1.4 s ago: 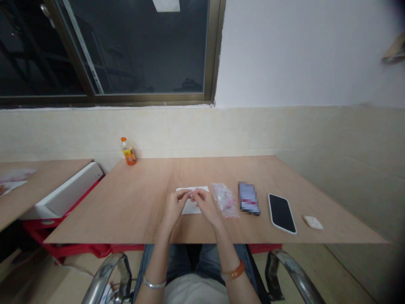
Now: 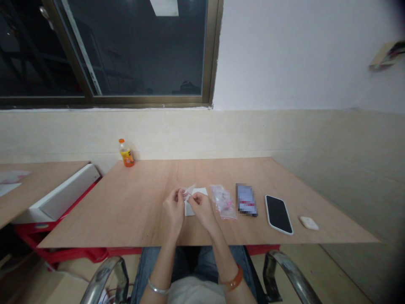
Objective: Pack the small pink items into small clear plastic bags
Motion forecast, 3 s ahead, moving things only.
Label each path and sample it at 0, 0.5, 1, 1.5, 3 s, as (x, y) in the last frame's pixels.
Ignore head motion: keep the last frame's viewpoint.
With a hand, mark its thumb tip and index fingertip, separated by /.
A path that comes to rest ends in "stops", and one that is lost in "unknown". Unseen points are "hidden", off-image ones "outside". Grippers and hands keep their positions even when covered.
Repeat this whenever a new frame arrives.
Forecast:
small clear plastic bag: (188, 191) (189, 185) (188, 188) (183, 199) (171, 199)
left hand: (183, 191)/(185, 190) (187, 193)/(188, 195) (192, 197)/(194, 197) (182, 212)/(188, 194) (173, 200)/(170, 193)
right hand: (190, 196)/(189, 202) (194, 194)/(192, 193) (193, 194)/(191, 186) (184, 209)/(183, 198) (185, 203)/(182, 201)

